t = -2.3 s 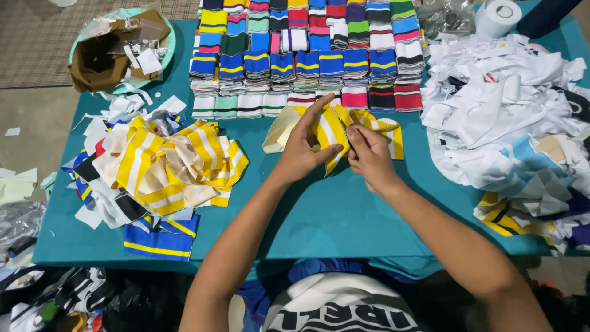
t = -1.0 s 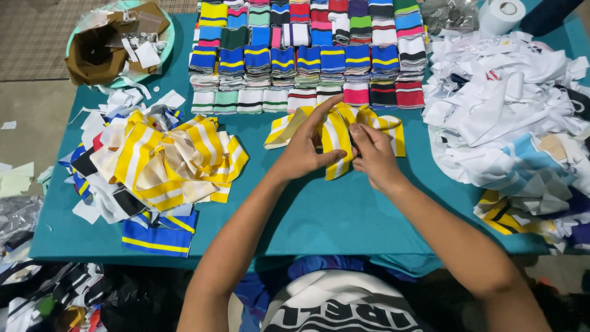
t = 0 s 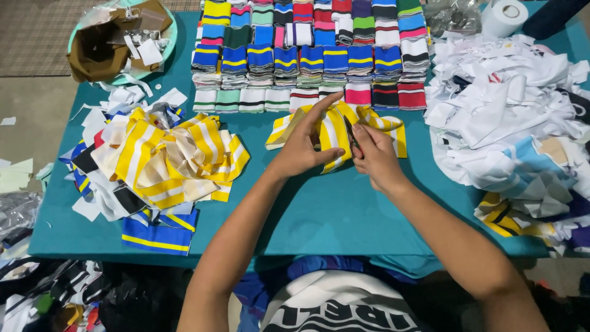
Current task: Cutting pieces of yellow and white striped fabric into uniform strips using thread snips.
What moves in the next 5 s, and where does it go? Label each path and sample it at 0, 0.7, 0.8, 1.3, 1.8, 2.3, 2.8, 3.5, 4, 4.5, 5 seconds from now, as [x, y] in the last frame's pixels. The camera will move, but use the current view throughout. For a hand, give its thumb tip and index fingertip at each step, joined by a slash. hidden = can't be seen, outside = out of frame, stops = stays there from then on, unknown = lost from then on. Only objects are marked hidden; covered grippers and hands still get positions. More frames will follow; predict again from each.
yellow and white striped fabric piece: [336, 129] [337, 132] [337, 130] [335, 130] [337, 122] [339, 118] [339, 102] [350, 142] [322, 136] [349, 98] [340, 111]
black and red thread snips: [353, 140] [355, 141] [356, 141] [351, 134] [371, 116] [389, 98] [389, 97] [426, 96] [366, 140] [456, 84] [371, 125]
left hand: [345, 155]/[340, 93] [345, 163]/[348, 98] [344, 165]/[348, 100] [342, 156]/[341, 93] [301, 104]/[306, 81] [327, 119]/[330, 88] [305, 107]/[311, 76] [337, 157]/[359, 129] [315, 129]/[297, 80] [342, 130]/[321, 65] [329, 116]/[337, 95]
right hand: [355, 124]/[349, 144] [353, 122]/[353, 147] [353, 121]/[353, 148] [355, 124]/[344, 134] [361, 121]/[361, 113] [379, 103]/[382, 98] [392, 110]/[384, 87] [394, 105]/[405, 82] [362, 153]/[353, 126] [443, 78]/[438, 51] [352, 128]/[359, 114]

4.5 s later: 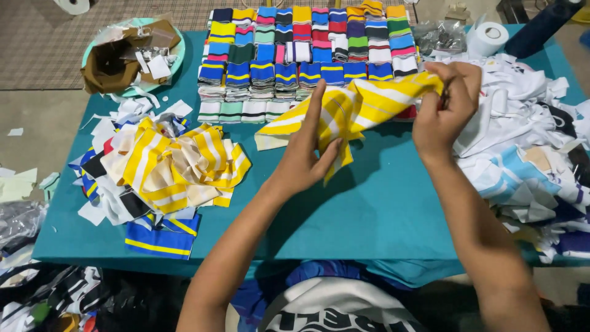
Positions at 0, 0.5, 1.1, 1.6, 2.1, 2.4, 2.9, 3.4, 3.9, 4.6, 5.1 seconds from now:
yellow and white striped fabric piece: [345, 109] [337, 122] [336, 121] [324, 118] [328, 116] [325, 116] [328, 118] [331, 118] [330, 119] [331, 124] [331, 124]
black and red thread snips: [443, 96] [367, 135] [359, 142] [379, 124] [382, 125] [377, 127] [391, 121] [369, 132] [371, 131] [350, 149] [349, 149]
left hand: [339, 139]/[319, 79] [326, 127]/[334, 107] [330, 131]/[330, 107] [312, 122]/[315, 99] [320, 122]/[323, 103] [317, 124]/[314, 99] [307, 106]/[316, 89] [329, 140]/[330, 116] [328, 128]/[328, 105] [338, 145]/[338, 107] [341, 148]/[338, 105]
right hand: [432, 91]/[426, 66] [349, 138]/[355, 125] [359, 138]/[350, 133] [379, 122]/[373, 116] [374, 120]/[370, 119] [372, 134]/[373, 116] [385, 124]/[381, 118] [358, 133]/[363, 121] [355, 132]/[361, 145] [350, 131]/[345, 163] [349, 130]/[350, 162]

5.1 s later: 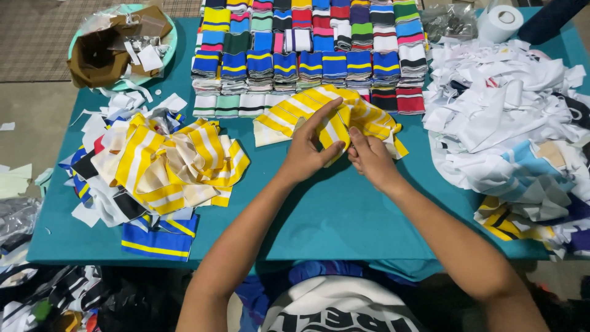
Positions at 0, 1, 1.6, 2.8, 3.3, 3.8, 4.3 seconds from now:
black and red thread snips: [352, 144] [352, 137] [354, 138] [353, 139] [348, 136] [377, 123] [370, 120]
left hand: [344, 144]/[341, 99] [345, 148]/[341, 99] [349, 151]/[345, 97] [344, 135]/[345, 112] [336, 129]/[330, 97] [325, 120]/[329, 107] [336, 126]/[336, 106]
right hand: [352, 124]/[353, 157] [352, 123]/[359, 156] [353, 123]/[356, 155] [352, 121]/[351, 153] [354, 127]/[348, 144] [377, 124]/[372, 114] [369, 119]/[356, 126]

